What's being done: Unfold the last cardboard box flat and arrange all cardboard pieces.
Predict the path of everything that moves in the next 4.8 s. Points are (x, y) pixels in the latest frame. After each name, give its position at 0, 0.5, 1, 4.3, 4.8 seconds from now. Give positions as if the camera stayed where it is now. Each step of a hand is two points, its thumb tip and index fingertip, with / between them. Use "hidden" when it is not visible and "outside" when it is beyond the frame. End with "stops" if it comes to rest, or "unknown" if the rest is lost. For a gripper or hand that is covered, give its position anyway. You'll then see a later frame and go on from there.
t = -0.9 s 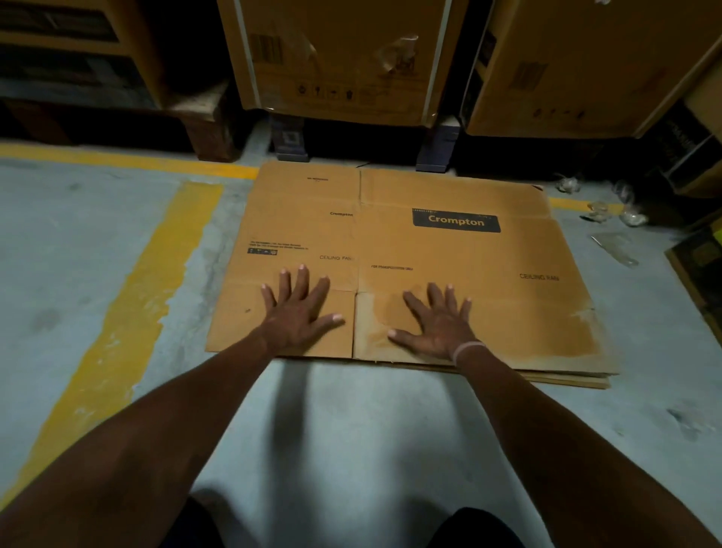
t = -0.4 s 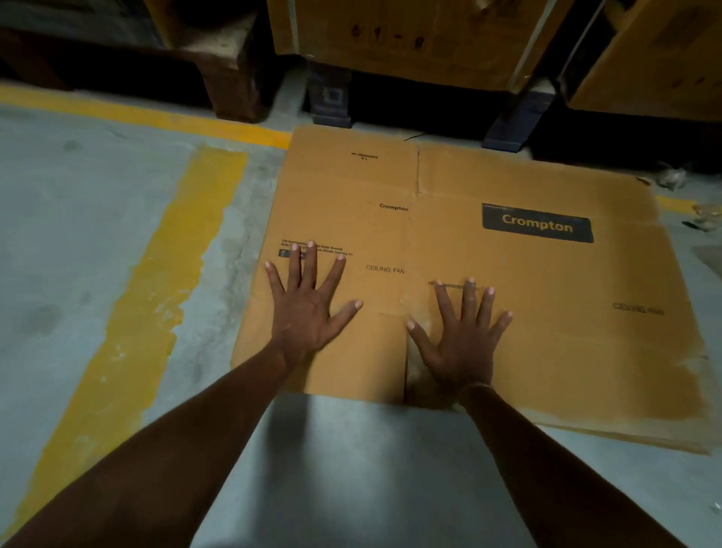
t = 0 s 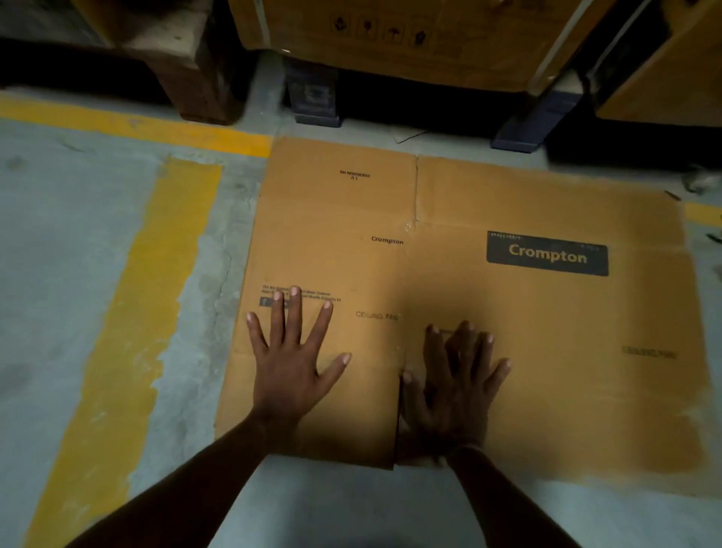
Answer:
stack of flattened Crompton cardboard boxes: (463, 311) (463, 311) (463, 311) hidden (273, 306)

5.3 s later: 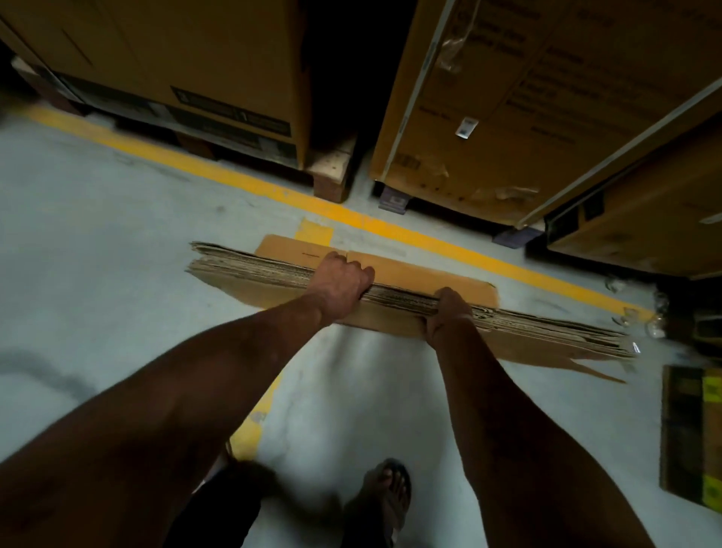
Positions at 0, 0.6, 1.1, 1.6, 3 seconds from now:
stack of flattened Crompton cardboard boxes: (406, 303) (402, 297) (258, 226) (132, 99) (193, 259)
left hand: (349, 288)/(362, 269) (347, 289)/(358, 274) (185, 192)/(203, 161) (57, 90)/(58, 53) (113, 330)/(142, 289)
right hand: (437, 295)/(435, 299) (423, 316)/(423, 290) (292, 228)/(289, 192) (166, 106)/(152, 85) (165, 349)/(173, 301)

